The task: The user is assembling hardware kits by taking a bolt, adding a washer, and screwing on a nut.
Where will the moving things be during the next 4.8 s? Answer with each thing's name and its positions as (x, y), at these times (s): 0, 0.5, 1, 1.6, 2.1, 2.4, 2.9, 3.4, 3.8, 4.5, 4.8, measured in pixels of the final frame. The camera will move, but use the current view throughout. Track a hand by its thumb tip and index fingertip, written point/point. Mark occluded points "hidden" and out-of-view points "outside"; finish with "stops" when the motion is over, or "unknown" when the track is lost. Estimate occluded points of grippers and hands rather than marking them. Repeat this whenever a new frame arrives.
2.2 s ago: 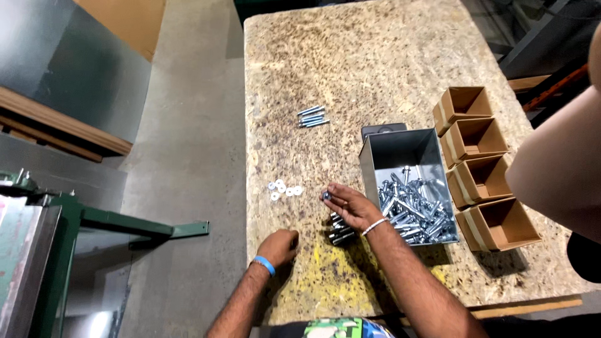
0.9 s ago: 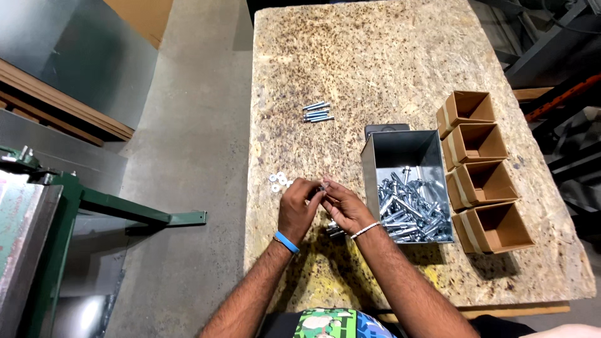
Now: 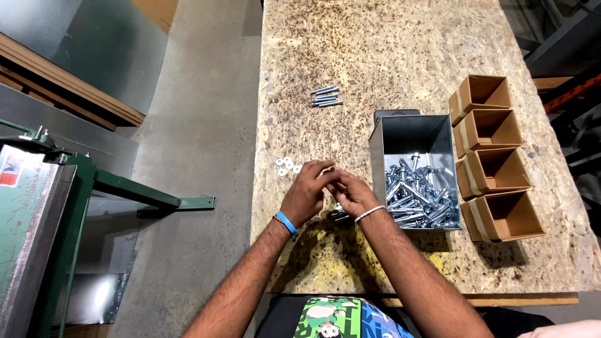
steel sleeve anchor bolt with washer: (327, 174) (325, 174) (331, 179) (347, 167) (434, 169) hidden hidden hidden hidden hidden hidden
steel anchor sleeve: hidden hidden hidden hidden (346, 192) (346, 192) (342, 197) (343, 164) (356, 154) (366, 153) (364, 171)
steel bolt: (331, 104) (331, 104) (331, 104) (331, 104) (331, 104) (331, 104) (331, 104) (331, 104) (331, 104) (338, 115) (341, 155)
left hand: (323, 180)/(333, 173) (328, 178)/(319, 176) (319, 183)/(322, 178) (331, 194)/(334, 187) (308, 210)/(305, 208) (334, 203)/(330, 199) (339, 204)/(336, 198) (332, 169)/(334, 153) (330, 122)/(330, 103) (338, 123)/(338, 122) (332, 158)/(331, 150)
right hand: (331, 171)/(331, 166) (329, 171)/(333, 166) (329, 168)/(338, 165) (338, 174)/(353, 157) (440, 174)/(432, 155) (432, 183)/(420, 171) (368, 194)/(366, 184) (343, 166)/(345, 163) (359, 155)/(355, 152) (368, 157)/(366, 152) (366, 175)/(364, 172)

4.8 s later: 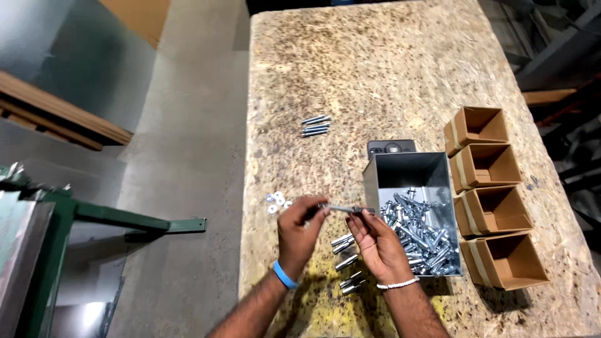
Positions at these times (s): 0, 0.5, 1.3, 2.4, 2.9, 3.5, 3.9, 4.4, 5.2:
steel anchor sleeve: (362, 211) (355, 239) (345, 283) (341, 275) (336, 269) (342, 273) (344, 275) (343, 283) (342, 281)
steel bolt: (338, 207) (338, 238) (337, 276) (332, 268) (328, 262) (335, 266) hidden hidden hidden
flat silver washer: hidden hidden hidden (294, 219) (323, 261) (332, 261) (335, 266) (333, 275) (332, 273)
left hand: (328, 207)/(327, 199) (327, 280)/(329, 257) (290, 269)/(288, 268) (297, 224)/(298, 216) (322, 267)/(325, 257) (293, 277)/(291, 267) (294, 269)/(291, 267) (321, 280)/(321, 264) (326, 286)/(332, 277)
right hand: (364, 215)/(362, 211) (337, 252)/(334, 249) (343, 277)/(336, 269) (336, 270)/(335, 268) (332, 262)/(334, 264) (339, 265)/(339, 263) (344, 271)/(343, 266) (344, 280)/(341, 275) (341, 278)/(338, 274)

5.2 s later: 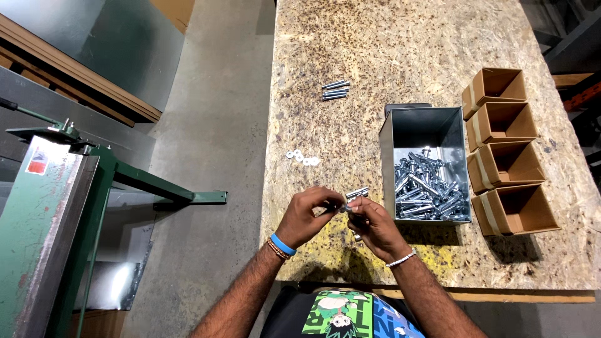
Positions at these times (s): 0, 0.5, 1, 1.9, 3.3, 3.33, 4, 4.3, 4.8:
steel anchor sleeve: (353, 211) (351, 208) (349, 205) (349, 204) (356, 204) (357, 206) (417, 179) hidden hidden
left hand: (338, 208)/(344, 199) (337, 202)/(340, 192) (339, 205)/(337, 197) (338, 201)/(339, 196) (339, 196)/(331, 206) (339, 197)/(332, 207) (336, 192)/(337, 199) (346, 197)/(342, 192) (346, 198)/(344, 194)
right hand: (352, 210)/(350, 208) (349, 206)/(346, 203) (348, 205)/(349, 202) (346, 205)/(346, 203) (346, 204)/(346, 199) (347, 205)/(347, 201) (416, 186)/(415, 180) (438, 184)/(440, 181) (383, 200)/(381, 193)

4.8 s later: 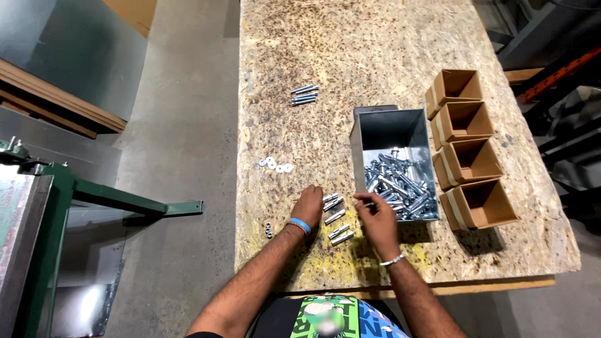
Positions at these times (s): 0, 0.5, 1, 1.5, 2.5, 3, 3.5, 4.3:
steel anchor sleeve: (330, 197) (311, 173) (326, 162) (335, 152) (328, 185) (314, 208) (316, 217) (330, 210)
steel bolt: (305, 101) (305, 101) (305, 101) (306, 107) (293, 158) (302, 186) (315, 207) (329, 205)
flat silver washer: hidden hidden hidden hidden hidden hidden (286, 168) (316, 188)
left hand: (323, 202)/(321, 198) (307, 182)/(304, 179) (305, 135)/(302, 112) (300, 124)/(296, 109) (283, 145)/(284, 145) (294, 167)/(296, 167) (286, 177)/(281, 168) (318, 187)/(317, 181)
right hand: (358, 204)/(356, 198) (317, 184)/(318, 176) (324, 155)/(323, 156) (331, 156)/(330, 150) (331, 187)/(326, 180) (316, 207)/(310, 203) (318, 212)/(314, 196) (335, 204)/(332, 199)

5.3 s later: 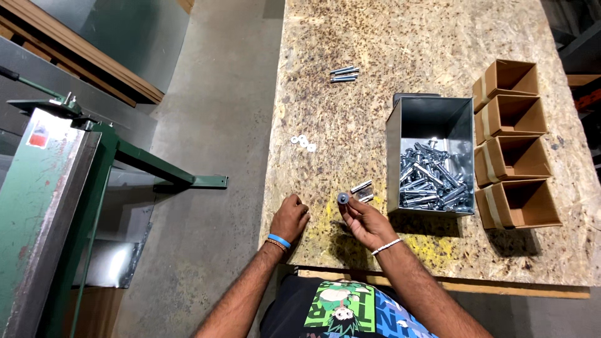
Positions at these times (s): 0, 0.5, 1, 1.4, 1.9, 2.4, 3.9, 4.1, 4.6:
steel anchor sleeve: (347, 204) hidden hidden hidden hidden (343, 190) (424, 172) hidden hidden
flat silver washer: (343, 198) (346, 198) (345, 198) (344, 198) (343, 198) (330, 187) hidden hidden hidden
steel anchor sleeve: hidden hidden hidden hidden hidden hidden (363, 186) (363, 186) (363, 169)
left hand: (308, 215)/(306, 210) (343, 201)/(346, 193) (345, 201)/(343, 200) (352, 207)/(347, 194) (341, 202)/(345, 198) (328, 183)/(326, 194) (338, 181)/(334, 183) (350, 196)/(345, 192) (365, 174)/(360, 169)
right hand: (349, 198)/(347, 197) (352, 196)/(350, 192) (350, 197)/(350, 192) (351, 195)/(351, 191) (351, 196)/(351, 192) (359, 191)/(356, 189) (424, 176)/(422, 173) (416, 173)/(412, 170) (374, 161)/(379, 152)

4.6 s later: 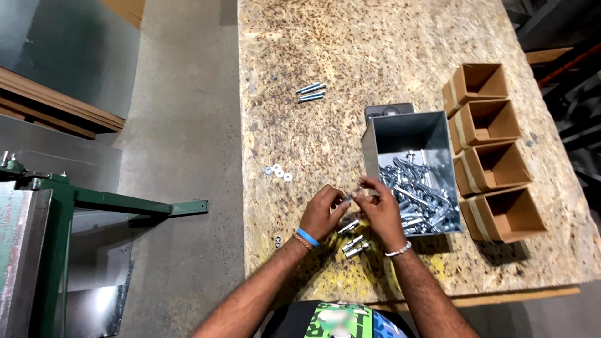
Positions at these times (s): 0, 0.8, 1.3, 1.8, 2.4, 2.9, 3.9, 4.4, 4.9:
steel anchor sleeve: (346, 199) (362, 175) (368, 184) (344, 224) (338, 238) (343, 241) (323, 239) (328, 240) (332, 237)
steel bolt: (312, 99) (318, 119) (324, 133) (331, 193) (335, 228) (342, 232) hidden hidden hidden
flat silver washer: hidden hidden hidden hidden hidden hidden (314, 249) (322, 234) (326, 231)
left hand: (348, 204)/(342, 199) (309, 126)/(302, 111) (320, 138)/(318, 134) (322, 168)/(323, 162) (301, 192)/(298, 187) (279, 174)/(276, 170) (314, 246)/(316, 240) (297, 246)/(297, 239) (299, 246)/(296, 242)
right hand: (355, 194)/(359, 182) (358, 178)/(363, 168) (365, 179)/(364, 171) (343, 218)/(337, 208) (338, 233)/(334, 215) (347, 236)/(342, 224) (323, 228)/(322, 225) (328, 231)/(325, 229) (332, 228)/(331, 226)

